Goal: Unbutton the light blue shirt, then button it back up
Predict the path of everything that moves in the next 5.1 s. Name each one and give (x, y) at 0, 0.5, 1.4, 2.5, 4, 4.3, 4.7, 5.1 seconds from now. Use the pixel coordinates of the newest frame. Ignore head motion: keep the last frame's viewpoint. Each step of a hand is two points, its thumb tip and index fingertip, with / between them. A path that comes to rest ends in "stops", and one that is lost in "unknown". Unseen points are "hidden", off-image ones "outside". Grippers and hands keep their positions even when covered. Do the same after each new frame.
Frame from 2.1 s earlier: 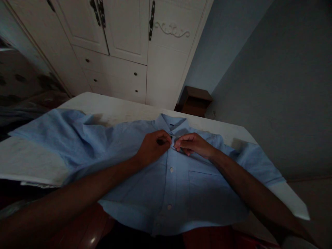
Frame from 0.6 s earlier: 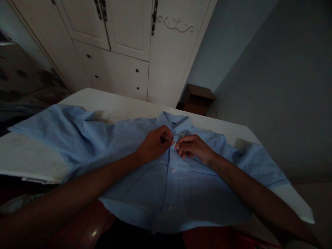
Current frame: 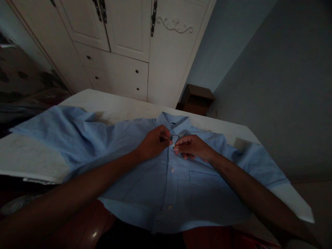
left hand: (171, 142)/(169, 138) (172, 144)/(170, 138) (170, 144)/(171, 141) (162, 160)/(163, 135) (169, 124)/(170, 125) (168, 128)/(172, 126) (173, 128)/(175, 127) (172, 132)/(178, 129)
right hand: (173, 151)/(175, 149) (173, 151)/(176, 151) (172, 149)/(175, 150) (182, 152)/(179, 140) (177, 131)/(173, 127) (177, 134)/(175, 134) stops

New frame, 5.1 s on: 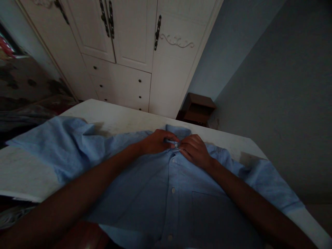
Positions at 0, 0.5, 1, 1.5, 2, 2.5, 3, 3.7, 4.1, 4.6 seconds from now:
left hand: (173, 146)/(180, 142) (176, 143)/(180, 144) (177, 143)/(179, 143) (179, 143)/(178, 143) (179, 142)/(178, 142) (176, 148)/(178, 143) (172, 144)/(175, 141) (174, 144)/(177, 144) (177, 144)/(179, 143) (178, 145)/(182, 142)
right hand: (179, 148)/(178, 150) (180, 150)/(178, 151) (179, 148)/(179, 149) (179, 147)/(177, 144) (178, 146)/(178, 144) (178, 146)/(176, 144) (176, 147)/(175, 144) (178, 147)/(177, 144) stops

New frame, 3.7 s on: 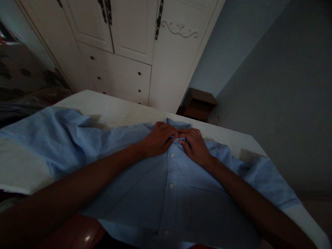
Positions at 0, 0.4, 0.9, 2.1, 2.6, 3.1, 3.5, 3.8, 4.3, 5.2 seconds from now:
right hand: (178, 142)/(177, 139) (179, 143)/(178, 138) (181, 142)/(178, 138) (180, 143)/(177, 141) (182, 143)/(177, 143) (181, 142)/(177, 140) (177, 147)/(175, 150) (176, 143)/(174, 145) (178, 142)/(176, 143) (176, 144)/(177, 143)

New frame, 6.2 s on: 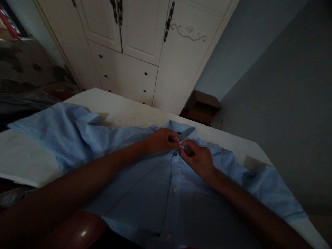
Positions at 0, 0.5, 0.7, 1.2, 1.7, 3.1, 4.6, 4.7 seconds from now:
light blue button-up shirt: (174, 194) (173, 194) (174, 194) (174, 193) (174, 190) (170, 179) (169, 174) (169, 172)
left hand: (176, 145)/(177, 147) (176, 145)/(176, 145) (176, 142)/(178, 139) (172, 136)/(175, 137) (171, 131)/(172, 133) (169, 120)/(167, 119) (140, 111)/(135, 113) (148, 111)/(142, 116)
right hand: (180, 148)/(180, 146) (180, 147)/(180, 147) (180, 146)/(181, 143) (184, 140)/(182, 140) (186, 136)/(185, 138) (189, 129)/(190, 127) (221, 136)/(218, 140) (214, 129)/(212, 134)

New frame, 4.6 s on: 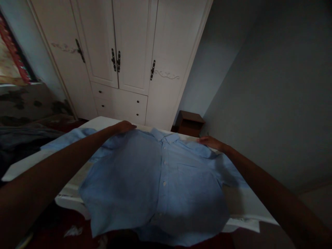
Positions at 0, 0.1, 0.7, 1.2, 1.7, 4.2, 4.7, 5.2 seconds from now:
left hand: (136, 129)/(133, 131) (142, 129)/(138, 133) (144, 126)/(141, 129) (144, 131)/(140, 132) unknown
right hand: (196, 140)/(197, 144) (191, 136)/(192, 141) (188, 138)/(187, 139) (179, 139)/(179, 137) (177, 132)/(175, 131) (186, 139)/(188, 139) (214, 151)/(215, 154) (236, 163)/(235, 157)

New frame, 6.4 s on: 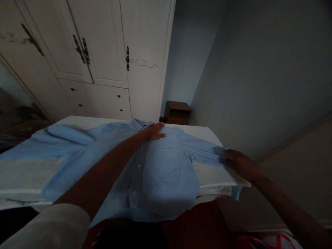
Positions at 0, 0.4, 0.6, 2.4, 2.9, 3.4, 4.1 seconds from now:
light blue button-up shirt: (140, 166) (139, 168) (140, 167) (136, 166) (137, 169) (135, 179) (136, 184)
left hand: (166, 135)/(165, 125) (153, 131)/(152, 124) (131, 136)/(127, 127) (104, 228)/(103, 226) (96, 234)/(93, 235) outside outside
right hand: (224, 157)/(220, 153) (173, 149)/(171, 141) (155, 140)/(158, 133) (146, 206)/(144, 186) (163, 194)/(155, 183) (160, 218)/(154, 199) (175, 248)/(174, 228)

